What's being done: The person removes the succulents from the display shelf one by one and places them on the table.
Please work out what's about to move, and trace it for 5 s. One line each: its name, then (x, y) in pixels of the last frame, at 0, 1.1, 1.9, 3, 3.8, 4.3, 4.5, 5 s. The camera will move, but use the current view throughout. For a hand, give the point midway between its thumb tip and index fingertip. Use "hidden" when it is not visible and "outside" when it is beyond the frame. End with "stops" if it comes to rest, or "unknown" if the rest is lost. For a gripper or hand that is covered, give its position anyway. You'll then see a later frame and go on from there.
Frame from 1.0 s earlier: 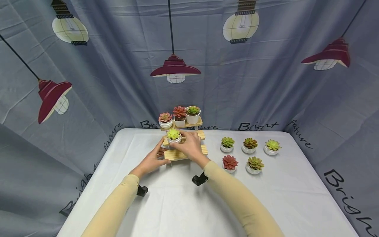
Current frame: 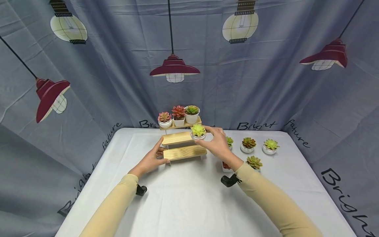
light green succulent in small white pot: (198, 132) (240, 144) (270, 153) (281, 163) (277, 164) stops
right hand: (203, 133) (248, 146) (275, 155) (288, 166) (285, 167) (283, 168) unknown

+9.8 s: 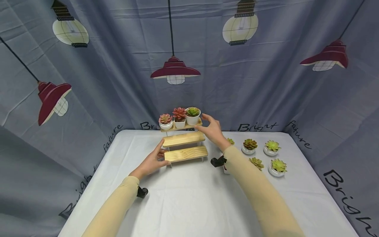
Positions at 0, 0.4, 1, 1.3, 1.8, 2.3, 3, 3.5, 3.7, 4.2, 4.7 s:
green succulent in large round white pot: (192, 116) (192, 116) (193, 115) (193, 115) (194, 115) (198, 114) (203, 119) (207, 130) (210, 136) (216, 152) (219, 177)
right hand: (202, 119) (199, 117) (197, 117) (196, 118) (198, 118) (202, 117) (207, 123) (212, 133) (213, 139) (219, 156) (223, 180)

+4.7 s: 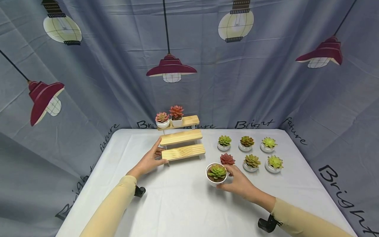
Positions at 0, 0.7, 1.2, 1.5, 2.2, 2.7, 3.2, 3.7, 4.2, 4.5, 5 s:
green succulent in large round white pot: (217, 174) (228, 186) stops
right hand: (220, 177) (231, 189) (232, 190) (233, 191) (233, 190) (241, 183) (246, 167) (241, 145) (227, 135) (220, 131) (209, 124)

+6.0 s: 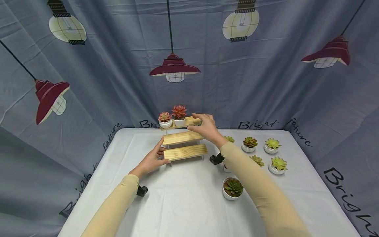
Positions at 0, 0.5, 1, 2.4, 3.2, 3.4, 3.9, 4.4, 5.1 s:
red succulent in square white pot: (179, 115) (179, 115) (179, 115) (179, 115) (186, 113) (189, 113) (202, 116) (216, 122) (234, 135)
right hand: (193, 120) (189, 119) (187, 118) (185, 119) (193, 116) (196, 116) (209, 119) (223, 125) (242, 139)

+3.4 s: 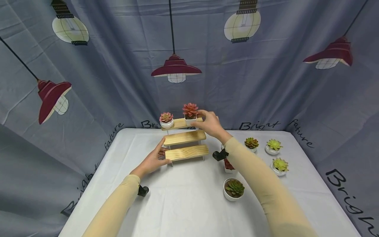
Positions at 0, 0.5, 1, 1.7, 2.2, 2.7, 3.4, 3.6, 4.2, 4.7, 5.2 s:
red succulent in square white pot: (190, 113) (203, 116) (217, 122) (235, 136) (253, 151) (260, 170) (261, 186) (262, 188) stops
right hand: (197, 117) (211, 120) (224, 126) (243, 140) (261, 156) (269, 176) (267, 192) stops

